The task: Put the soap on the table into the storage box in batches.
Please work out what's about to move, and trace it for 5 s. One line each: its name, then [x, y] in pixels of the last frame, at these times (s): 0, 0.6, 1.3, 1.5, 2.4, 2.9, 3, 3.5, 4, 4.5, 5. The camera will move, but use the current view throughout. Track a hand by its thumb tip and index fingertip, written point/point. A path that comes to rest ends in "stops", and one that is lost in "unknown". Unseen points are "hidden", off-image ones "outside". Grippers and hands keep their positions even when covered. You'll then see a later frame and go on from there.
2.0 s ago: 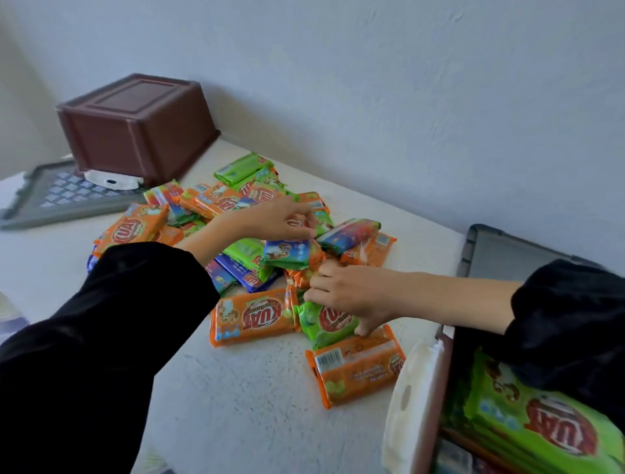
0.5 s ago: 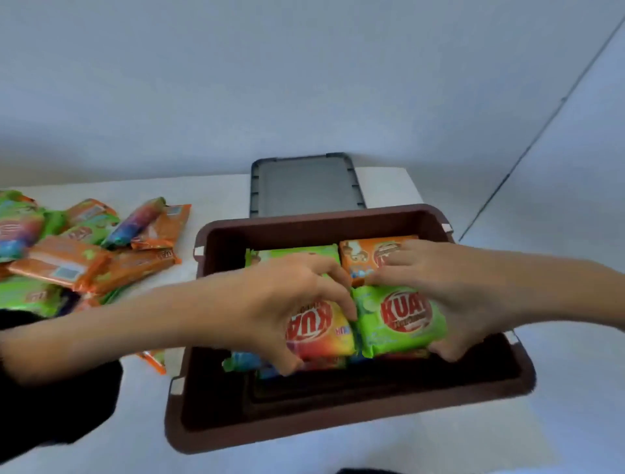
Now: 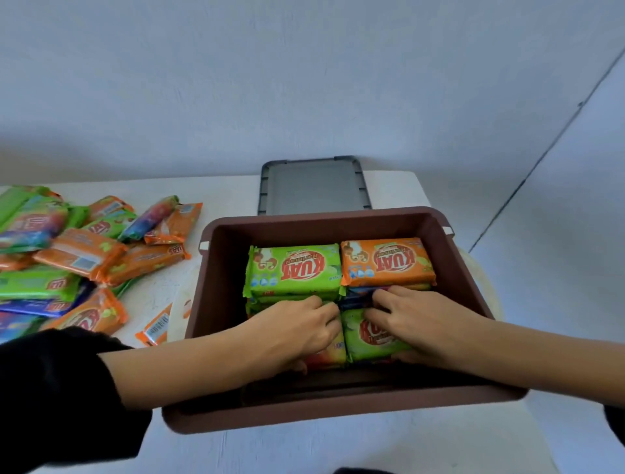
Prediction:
rainbow soap packet: [311, 350] [316, 338] [316, 338] [316, 338] [316, 338] [316, 338] [316, 338] hidden hidden hidden hidden
rainbow soap packet: [34, 225] [38, 226] [43, 226] [47, 230] [33, 229] [147, 158] [180, 172] [302, 345] [305, 337] [293, 339] [293, 339]
rainbow soap packet: [149, 218] [149, 218] [146, 224] [153, 224] [168, 222] [255, 157] [302, 174] [392, 330] [382, 328] [386, 324] [386, 324]
orange soap packet: [81, 252] [81, 252] [81, 252] [81, 252] [81, 252] [81, 252] [81, 252] [81, 252] [81, 252] [89, 254] [96, 255]
orange soap packet: [175, 224] [175, 224] [175, 224] [175, 224] [175, 224] [175, 224] [175, 224] [175, 224] [175, 224] [175, 224] [197, 235]
left hand: [315, 360]/[346, 312] [104, 220]/[104, 207] [63, 227]/[35, 217] [45, 242]/[42, 218] [41, 245]/[37, 193] [140, 185]/[170, 126] [180, 207]/[215, 137] [297, 376]/[352, 316] [316, 353]/[339, 299] [134, 225]/[152, 215] [84, 282]/[110, 228]
right hand: [382, 350]/[352, 305] [212, 209]/[194, 192] [132, 235]/[125, 223] [148, 238]/[143, 229] [158, 236]/[152, 214] [242, 181]/[226, 134] [288, 202]/[267, 147] [390, 353]/[355, 288] [364, 337]/[344, 285] [226, 211]/[217, 193] [199, 259]/[153, 232]

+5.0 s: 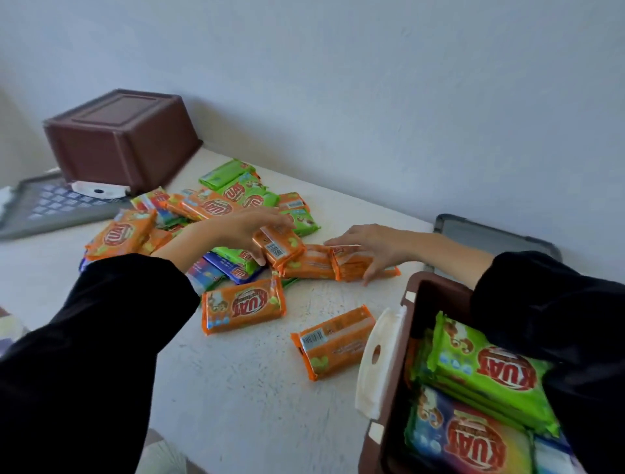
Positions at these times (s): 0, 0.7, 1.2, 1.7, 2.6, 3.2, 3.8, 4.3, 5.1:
orange soap packet: [277, 242] [377, 212] [485, 426] [478, 449] [469, 431] [469, 431] [469, 431] [469, 431] hidden
orange soap packet: [363, 262] [488, 234] outside outside outside outside outside outside hidden
green soap packet: [235, 257] [235, 257] [235, 257] [235, 257] [235, 257] [244, 250] [250, 244] [404, 239] [476, 437]
orange soap packet: [308, 262] [308, 262] [308, 262] [308, 262] [308, 262] [314, 265] [331, 247] [527, 275] outside
left hand: [263, 262]/[297, 225] [389, 244]/[395, 194] outside/[500, 399] outside/[506, 460] [316, 214]/[315, 197] [228, 266]/[256, 227] [251, 262]/[270, 222] [427, 280]/[442, 216] outside/[557, 422]
right hand: [358, 287]/[326, 241] [460, 255]/[439, 184] outside/[556, 392] outside/[544, 420] [377, 241]/[364, 220] [310, 283]/[277, 240] [321, 262]/[297, 218] [516, 315]/[476, 214] outside/[567, 423]

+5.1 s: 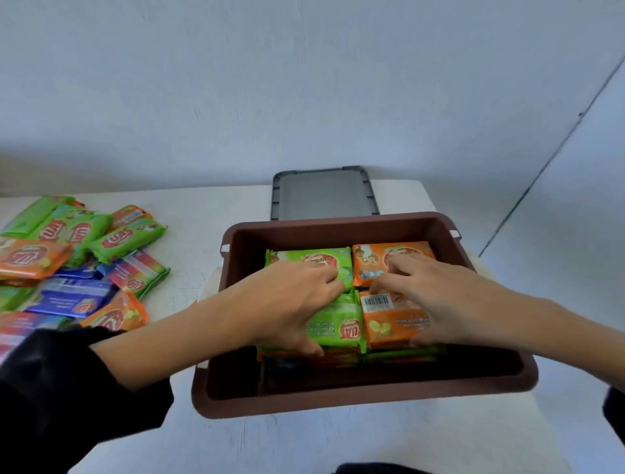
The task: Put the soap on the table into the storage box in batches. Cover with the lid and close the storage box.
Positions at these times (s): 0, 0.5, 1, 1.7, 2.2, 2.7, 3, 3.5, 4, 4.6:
gray plastic lid: [323, 196] [323, 196] [326, 214] [324, 138] [347, 137] [391, 348] [374, 334] [361, 351] [345, 292] [352, 287]
left hand: [338, 348]/[351, 284] [314, 165]/[312, 151] [312, 212]/[289, 184] [311, 133]/[285, 55] [207, 66]/[137, 11] [216, 356]/[263, 282] [298, 368]/[287, 308] outside/[367, 380] [304, 286]/[295, 246] [279, 277]/[242, 232]
right hand: [393, 341]/[357, 281] [343, 188]/[335, 158] [341, 204]/[351, 177] [360, 121]/[380, 64] [505, 60]/[513, 24] [539, 329]/[496, 261] [437, 362]/[435, 303] [463, 302]/[461, 242] [409, 273]/[438, 227] [415, 255]/[433, 212]

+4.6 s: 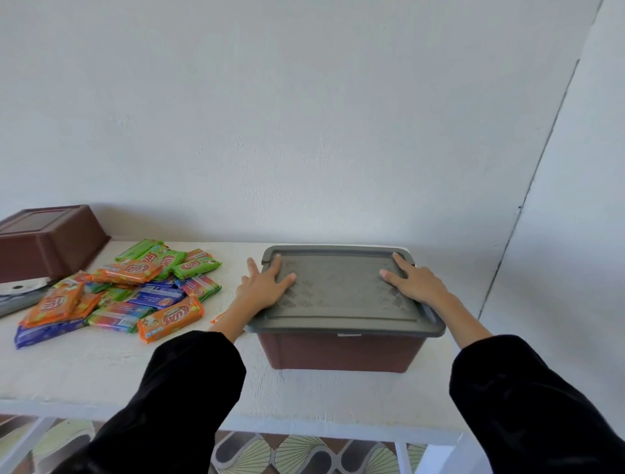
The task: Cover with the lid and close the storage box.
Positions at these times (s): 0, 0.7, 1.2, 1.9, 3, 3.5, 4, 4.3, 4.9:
gray plastic lid: [341, 288] [339, 287] [340, 287] [341, 287] [338, 272] [333, 251] [332, 242] [329, 225] [330, 220]
brown storage box: [341, 334] [341, 334] [341, 334] [341, 334] [337, 321] [333, 298] [333, 285] [330, 266] [334, 259]
left hand: [296, 276]/[277, 252] [316, 276]/[279, 254] [274, 263]/[272, 245] [285, 271]/[271, 251] [280, 249]/[277, 239] [303, 237]/[293, 225] [326, 235]/[320, 216] [318, 220]/[313, 206] [321, 220]/[317, 210]
right hand: [380, 270]/[396, 250] [359, 276]/[380, 255] [405, 255]/[407, 241] [402, 268]/[407, 252] [396, 252]/[403, 238] [366, 239]/[371, 227] [334, 233]/[338, 218] [332, 217]/[337, 205] [337, 220]/[339, 212]

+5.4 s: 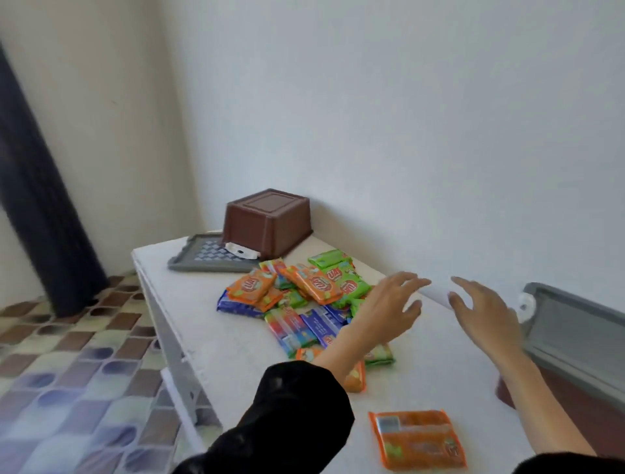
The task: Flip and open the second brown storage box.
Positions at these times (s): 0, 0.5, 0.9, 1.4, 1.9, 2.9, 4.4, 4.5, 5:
brown storage box: [268, 224] [268, 224] [278, 232] [286, 241] [305, 232] outside outside outside outside
left hand: [419, 300]/[427, 278] [220, 225]/[227, 215] [244, 195]/[249, 191] [257, 201]/[258, 194] [258, 185]/[268, 174] outside/[523, 447] outside unknown
right hand: [451, 293]/[452, 278] [264, 222]/[270, 215] [269, 200]/[278, 196] [271, 204]/[281, 200] [271, 195]/[294, 189] outside outside outside outside

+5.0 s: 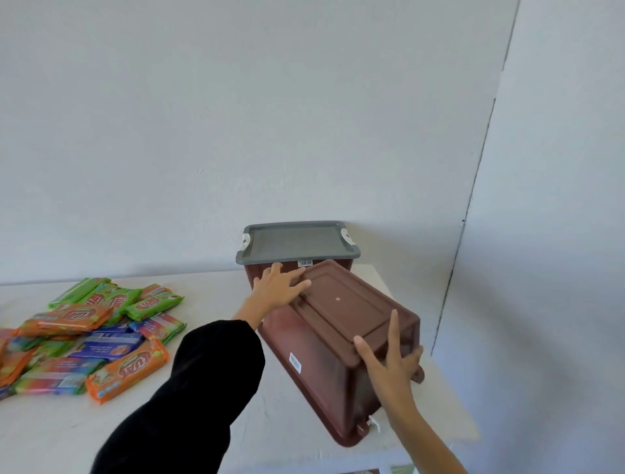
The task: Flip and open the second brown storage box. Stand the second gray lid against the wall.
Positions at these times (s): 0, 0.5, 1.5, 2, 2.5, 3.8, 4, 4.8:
brown storage box: [340, 344] [339, 327] [331, 306] [325, 312] [327, 313] [323, 332] [315, 335] hidden
left hand: [310, 281]/[305, 268] [301, 293]/[284, 275] [281, 277]/[272, 245] [257, 252]/[266, 262] [279, 311]/[241, 273] [262, 304]/[245, 281] [213, 296]/[202, 280] outside
right hand: [353, 337]/[392, 308] [383, 297]/[384, 268] [379, 278]/[390, 247] [377, 245]/[372, 248] [380, 294]/[408, 267] [360, 294]/[368, 274] [304, 276]/[309, 257] outside

